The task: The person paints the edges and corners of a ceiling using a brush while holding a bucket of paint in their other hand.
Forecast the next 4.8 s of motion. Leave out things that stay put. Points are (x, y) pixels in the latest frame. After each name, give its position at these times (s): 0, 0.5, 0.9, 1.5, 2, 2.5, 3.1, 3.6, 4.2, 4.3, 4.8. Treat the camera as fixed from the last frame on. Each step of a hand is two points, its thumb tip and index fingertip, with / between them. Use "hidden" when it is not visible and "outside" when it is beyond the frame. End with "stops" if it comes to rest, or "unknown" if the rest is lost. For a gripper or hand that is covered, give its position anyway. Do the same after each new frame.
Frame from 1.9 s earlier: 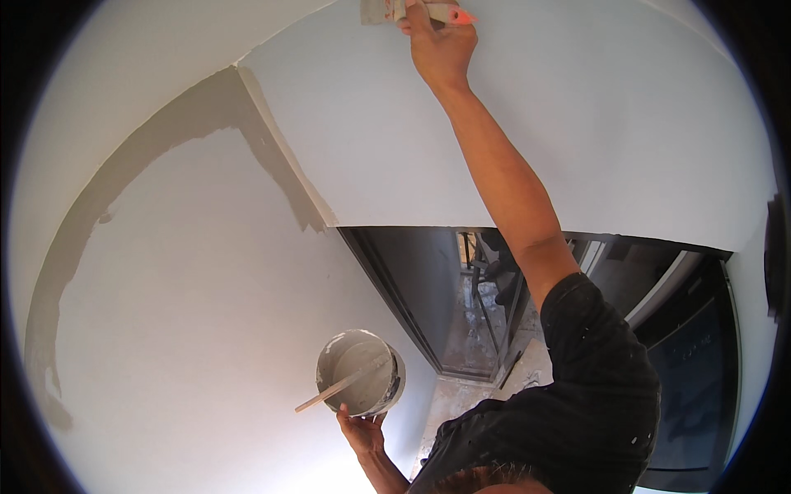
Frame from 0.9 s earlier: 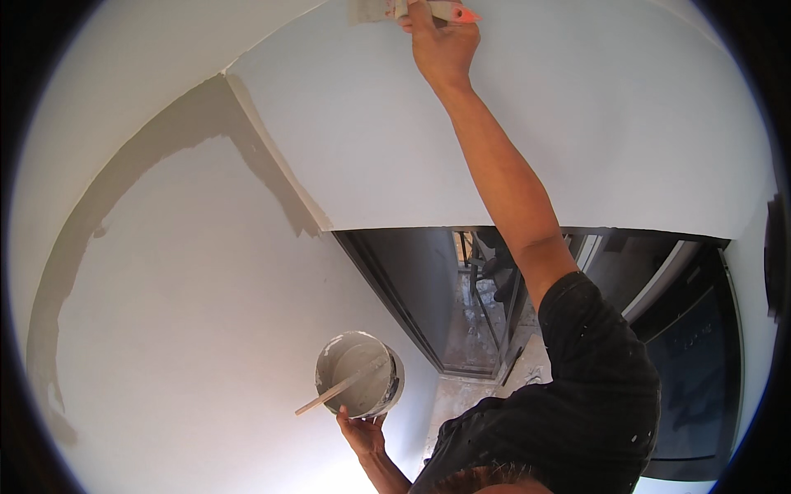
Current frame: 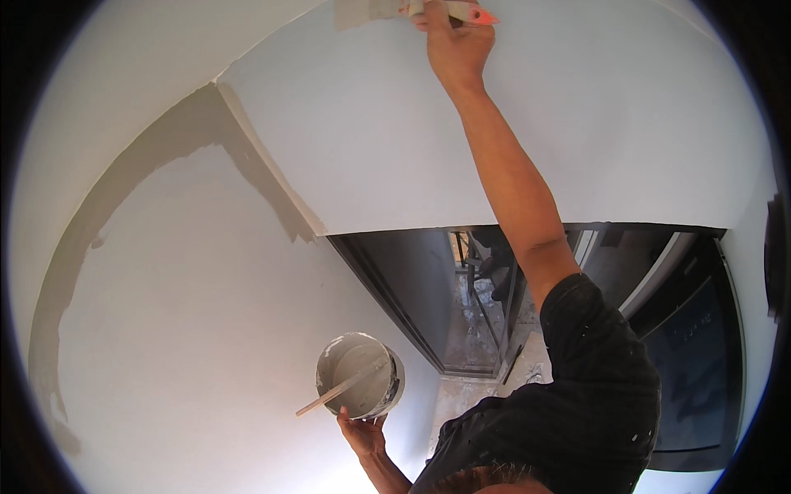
paintbrush with orange-tipped handle: (433, 9) (447, 6) (459, 4) (475, 2) (496, 2) (517, 1) (601, 45) (582, 31) (564, 12) stops
right hand: (428, 1)/(423, 3) outside outside outside outside outside (614, 53)/(608, 48) (588, 29)/(587, 31) (555, 9)/(554, 9) stops

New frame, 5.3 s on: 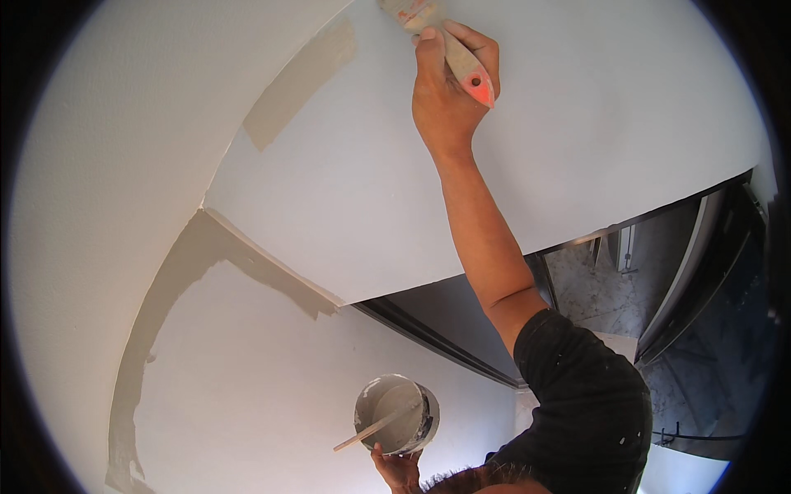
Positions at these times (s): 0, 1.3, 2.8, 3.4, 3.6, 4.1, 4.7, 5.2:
paintbrush with orange-tipped handle: (439, 33) (428, 39) (412, 50) (405, 56) (402, 57) (396, 61) (385, 67) (379, 71)
right hand: (426, 35)/(443, 33) (415, 39)/(421, 40) (400, 54)/(411, 51) (392, 60)/(406, 55) (389, 62)/(403, 58) (384, 66)/(394, 62) (373, 73)/(388, 67) (368, 78)/(384, 71)

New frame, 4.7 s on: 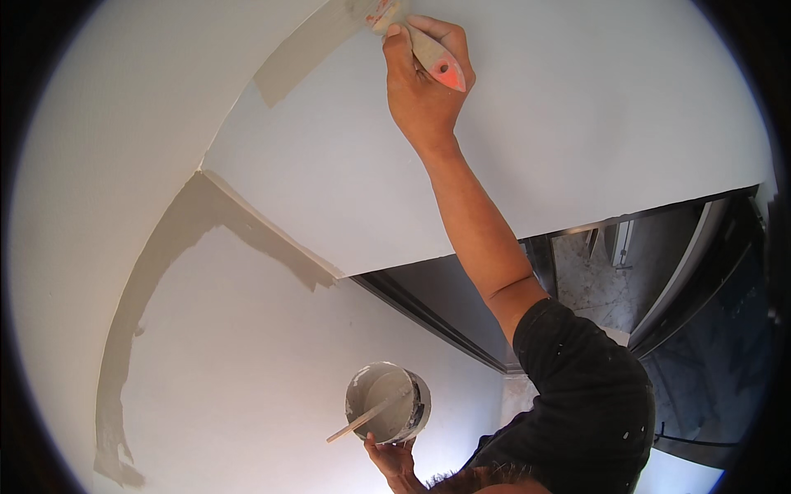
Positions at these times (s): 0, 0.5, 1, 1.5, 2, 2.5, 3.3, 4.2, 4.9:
paintbrush with orange-tipped handle: (404, 27) (397, 32) (391, 36) (383, 39) (374, 46) (381, 52) outside outside outside
right hand: (391, 32)/(408, 28) (384, 37)/(402, 33) (380, 41)/(398, 38) (371, 44)/(387, 40) (363, 51)/(377, 47) (377, 56)/(388, 49) outside outside outside

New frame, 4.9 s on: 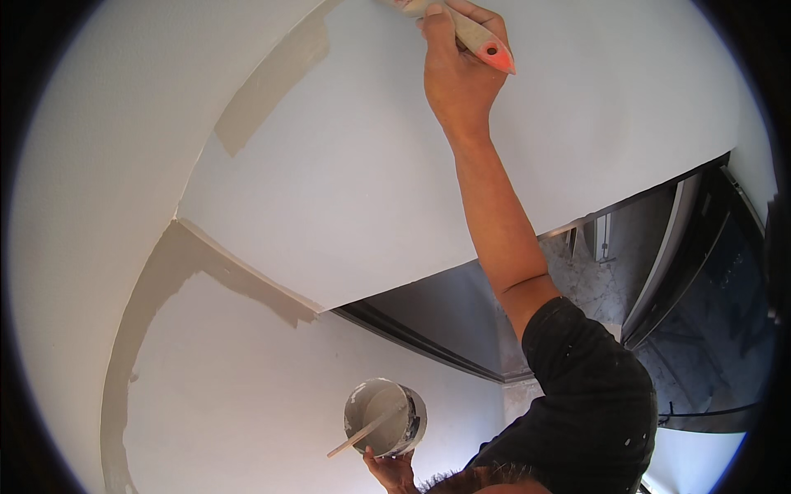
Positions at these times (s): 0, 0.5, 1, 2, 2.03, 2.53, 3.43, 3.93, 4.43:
paintbrush with orange-tipped handle: (441, 14) (427, 21) (482, 17) (468, 14) (468, 14) (459, 17) (436, 26) (414, 38) (386, 53)
right hand: (433, 12)/(439, 12) (419, 20)/(425, 20) (467, 5)/(474, 4) (449, 6)/(455, 4) (449, 6)/(455, 4) (441, 10)/(448, 8) (425, 20)/(430, 20) (404, 35)/(411, 35) (376, 57)/(387, 54)

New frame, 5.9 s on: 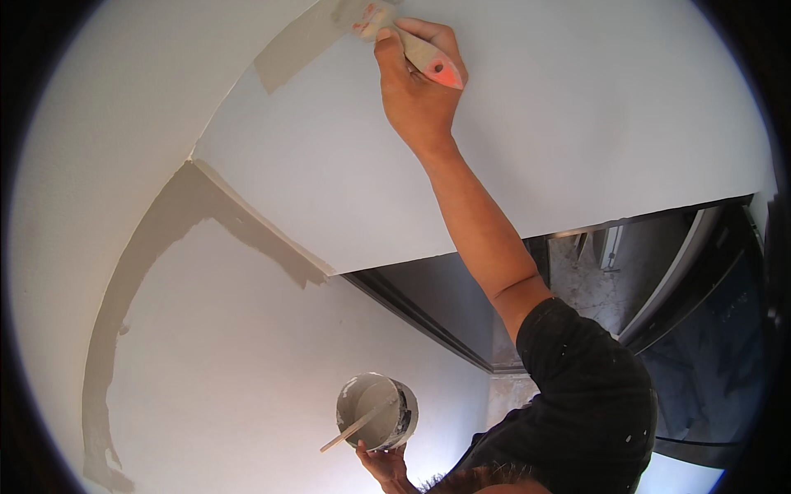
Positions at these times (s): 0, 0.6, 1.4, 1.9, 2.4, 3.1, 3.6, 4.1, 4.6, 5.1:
paintbrush with orange-tipped handle: (392, 31) (375, 39) outside outside (401, 359) (424, 384) (426, 381) (442, 369) (469, 328) (435, 52)
paint bucket with stir stick: (377, 411) (376, 411) (384, 403) (391, 399) (402, 401) (414, 401) (417, 402) (419, 396) (418, 368) (406, 372)
left hand: (357, 443)/(366, 426) (355, 442)/(366, 424) (358, 428)/(371, 411) (364, 424)/(377, 409) (378, 426)/(384, 406) (397, 426)/(395, 404) (399, 425)/(399, 406) (393, 420)/(400, 403) (379, 396)/(402, 371) (363, 404)/(387, 373)
right hand: (380, 36)/(394, 33) (371, 44)/(379, 37) outside outside (399, 375)/(408, 353) (423, 387)/(426, 377) (422, 383)/(430, 373) (440, 358)/(450, 360) (495, 331)/(487, 333) (470, 58)/(469, 49)

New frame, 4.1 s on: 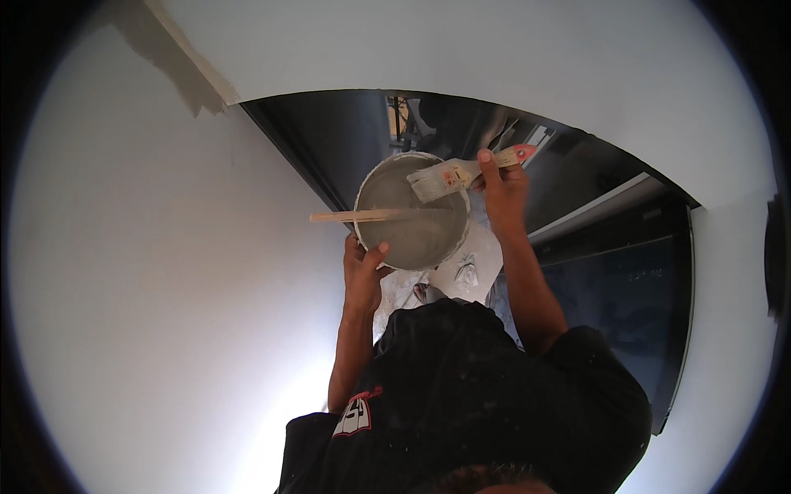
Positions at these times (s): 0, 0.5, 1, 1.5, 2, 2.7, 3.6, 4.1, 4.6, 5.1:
paintbrush with orange-tipped handle: (470, 170) (548, 118) hidden hidden hidden hidden hidden hidden hidden hidden
paint bucket with stir stick: (412, 211) (443, 161) (444, 156) (409, 187) (392, 200) (375, 204) (366, 207) (364, 208) stops
left hand: (382, 241)/(371, 226) (396, 187)/(402, 172) (395, 186)/(396, 164) (365, 224)/(368, 200) (354, 235)/(359, 213) (342, 236)/(343, 215) (332, 242)/(335, 220) stops
right hand: (480, 152)/(478, 163) (575, 130)/(562, 131) unknown

